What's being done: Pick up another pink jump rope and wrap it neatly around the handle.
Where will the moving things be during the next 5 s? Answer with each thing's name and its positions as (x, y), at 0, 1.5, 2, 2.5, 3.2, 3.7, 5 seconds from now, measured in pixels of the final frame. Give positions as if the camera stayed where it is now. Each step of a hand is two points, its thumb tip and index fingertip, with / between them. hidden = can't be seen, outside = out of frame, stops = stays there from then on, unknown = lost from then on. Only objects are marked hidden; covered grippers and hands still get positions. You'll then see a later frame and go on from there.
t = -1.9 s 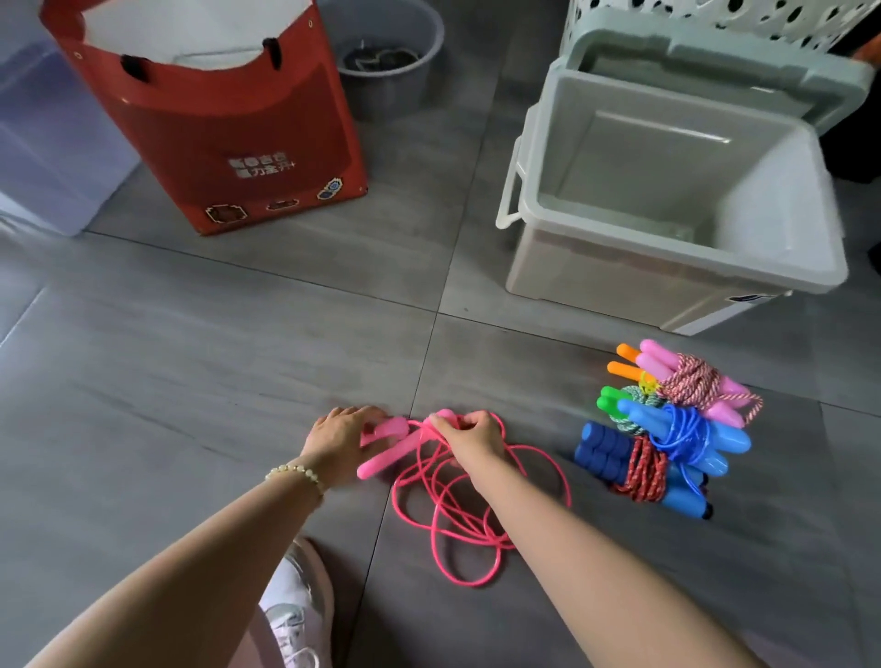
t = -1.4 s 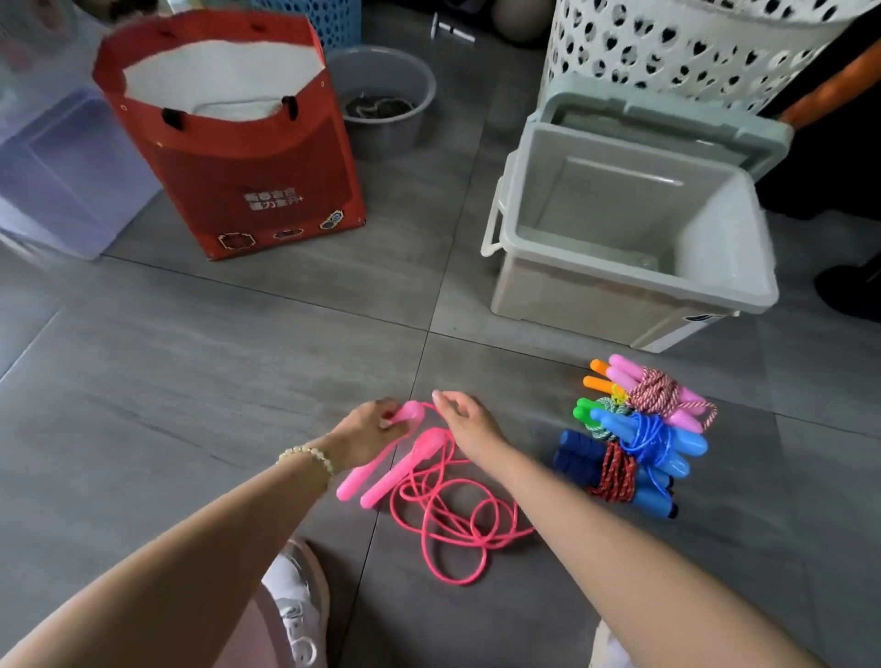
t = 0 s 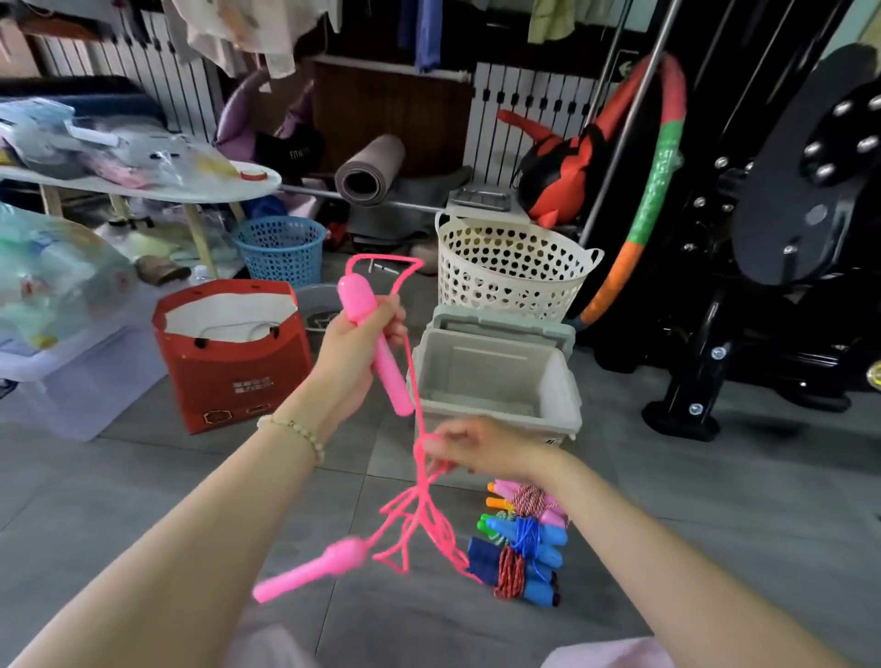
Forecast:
pink jump rope: (413, 441) (385, 426) (392, 470) (397, 462) (396, 458) (416, 467) (353, 431)
left hand: (394, 305)/(398, 308) (333, 316)/(335, 321) (415, 360)/(431, 365) (364, 303)/(364, 297) (387, 313)/(396, 313) (431, 400)/(435, 401) (379, 346)/(391, 353)
right hand: (424, 439)/(420, 453) (455, 431)/(458, 436) (436, 348)/(418, 356) (408, 455)/(396, 466) (387, 407)/(368, 426) (443, 337)/(424, 343) (423, 396)/(403, 405)

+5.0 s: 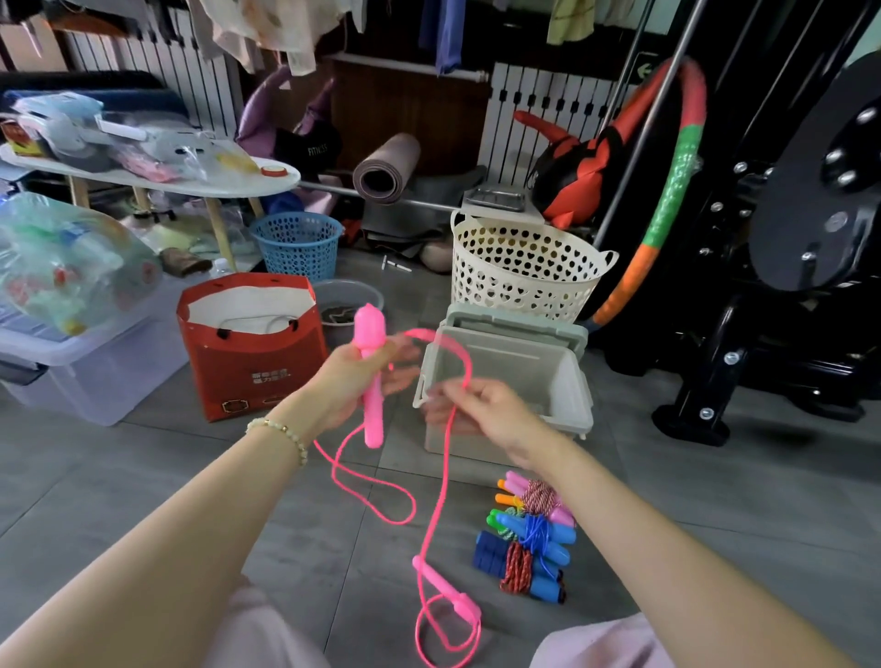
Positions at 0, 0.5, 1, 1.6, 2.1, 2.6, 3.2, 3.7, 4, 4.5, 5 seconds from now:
pink jump rope: (379, 420) (424, 448) (406, 457) (420, 435) (382, 429) (429, 443) (389, 451) (422, 430) (413, 437) (433, 439) (411, 389)
left hand: (403, 339)/(414, 346) (432, 331)/(433, 333) (463, 411)/(468, 411) (476, 380)/(483, 374) (406, 330)/(424, 336) (476, 373)/(474, 375) (383, 306)/(380, 308) (447, 361)/(455, 357) (387, 314)/(387, 312) (457, 400)/(473, 412) (420, 328)/(434, 331)
right hand: (444, 389)/(425, 397) (442, 374)/(416, 381) (473, 347)/(452, 352) (470, 343)/(455, 340) (436, 384)/(420, 391) (470, 331)/(458, 324) (422, 418)/(411, 436) (470, 335)/(448, 344) (426, 415)/(418, 422) (463, 340)/(445, 349) (419, 376)/(399, 391)

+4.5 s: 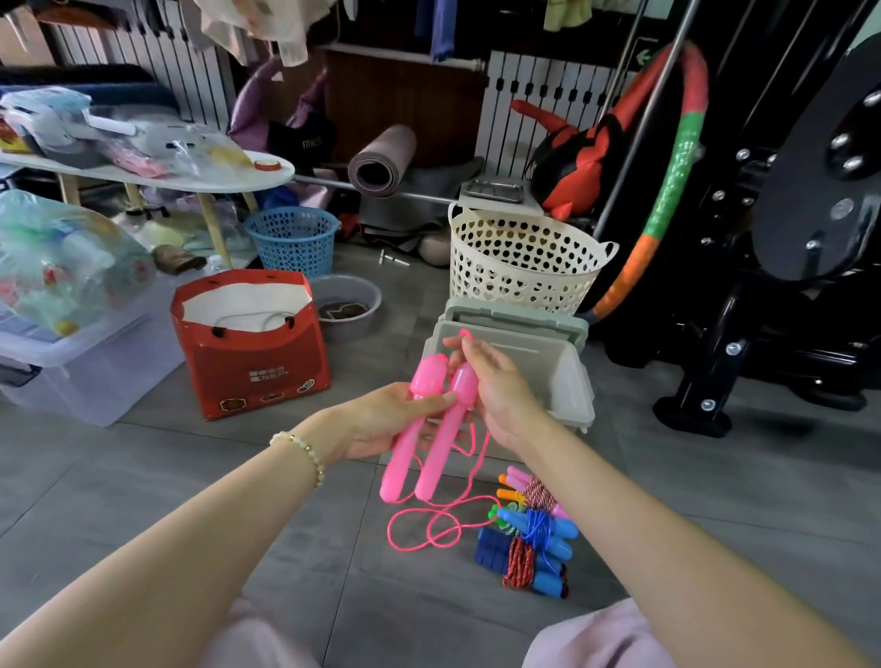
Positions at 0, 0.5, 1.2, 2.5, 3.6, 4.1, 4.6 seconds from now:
pink jump rope: (432, 438) (409, 388) (415, 393) (451, 384) (448, 364) (396, 338) (429, 376)
left hand: (457, 398)/(473, 409) (417, 325)/(432, 328) (430, 356)/(444, 354) (479, 385)/(487, 399) (467, 352)/(474, 369) (405, 314)/(421, 326) (428, 391)/(418, 418)
right hand: (462, 336)/(443, 345) (417, 374)/(397, 390) (450, 344)/(459, 347) (445, 331)/(460, 293) (468, 308)/(460, 301) (446, 355)/(445, 342) (465, 356)/(472, 361)

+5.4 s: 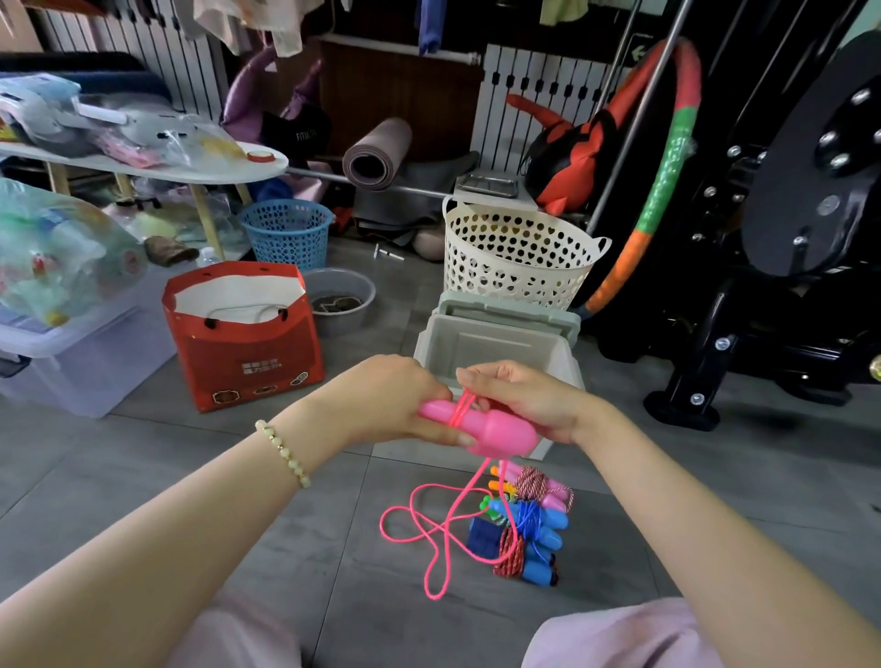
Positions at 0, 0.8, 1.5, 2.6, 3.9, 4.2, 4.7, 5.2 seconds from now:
pink jump rope: (474, 427) (446, 349) (430, 335) (428, 367) (460, 424) (455, 383) (544, 371) (682, 380)
left hand: (469, 432)/(428, 414) (443, 321)/(435, 380) (428, 292)/(434, 339) (439, 339)/(420, 377) (464, 421)/(415, 419) (458, 365)/(424, 396) (562, 344)/(550, 347) (692, 344)/(692, 380)
right hand: (454, 375)/(470, 404) (472, 325)/(435, 357) (442, 350)/(425, 367) (444, 349)/(451, 348) (450, 368)/(451, 391) (494, 290)/(432, 344) (554, 347)/(555, 363) (682, 423)/(677, 412)

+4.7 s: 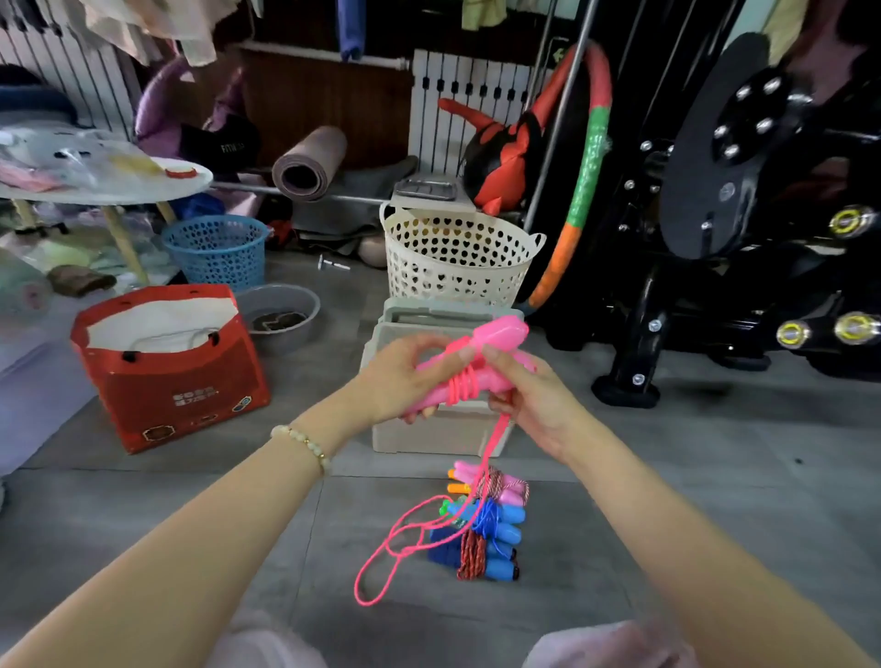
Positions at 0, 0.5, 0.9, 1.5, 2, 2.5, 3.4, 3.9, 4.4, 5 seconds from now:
pink jump rope: (468, 375) (602, 369) (691, 386) (667, 443) (634, 472) (572, 411) (551, 349) (593, 415) (617, 460) (618, 414)
left hand: (480, 347)/(474, 350) (606, 333)/(611, 367) (698, 353)/(686, 385) (668, 421)/(648, 439) (646, 481)/(612, 465) (571, 394)/(579, 411) (546, 318)/(542, 360) (593, 376)/(564, 421) (625, 469)/(585, 444) (629, 395)/(604, 424)
right hand: (474, 350)/(478, 365) (606, 409)/(600, 400) (712, 439)/(720, 448) (698, 442)/(693, 431) (622, 427)/(630, 435) (627, 340)/(565, 375) (579, 411)/(575, 425) (600, 389)/(590, 396) (612, 417)/(625, 416) (689, 356)/(593, 379)

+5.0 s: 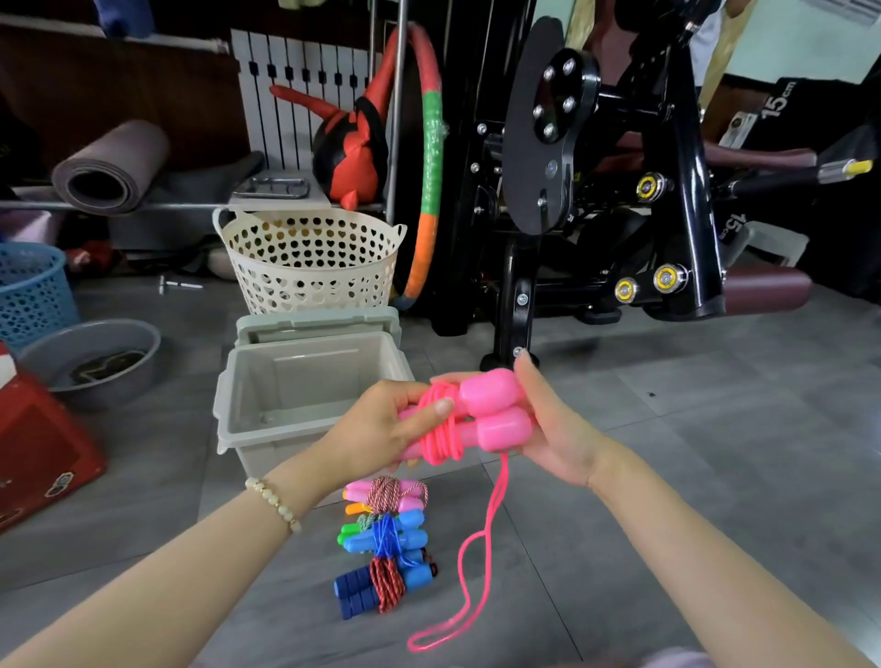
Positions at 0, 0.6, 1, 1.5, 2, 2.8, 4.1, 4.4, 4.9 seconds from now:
pink jump rope: (457, 420) (451, 391) (446, 375) (421, 350) (403, 365) (449, 432) (484, 493) (502, 501) (480, 429)
left hand: (465, 397)/(448, 432) (442, 348)/(451, 394) (446, 361)/(454, 373) (405, 326)/(423, 375) (399, 334)/(403, 374) (455, 401)/(448, 435) (489, 495)/(451, 484) (496, 510)/(479, 458) (468, 414)/(456, 423)
right hand: (505, 350)/(435, 383) (440, 371)/(442, 393) (450, 346)/(424, 378) (438, 384)/(425, 405) (443, 414)/(450, 415) (448, 438)/(460, 433) (464, 457)/(488, 445) (464, 442)/(493, 468) (561, 356)/(455, 393)

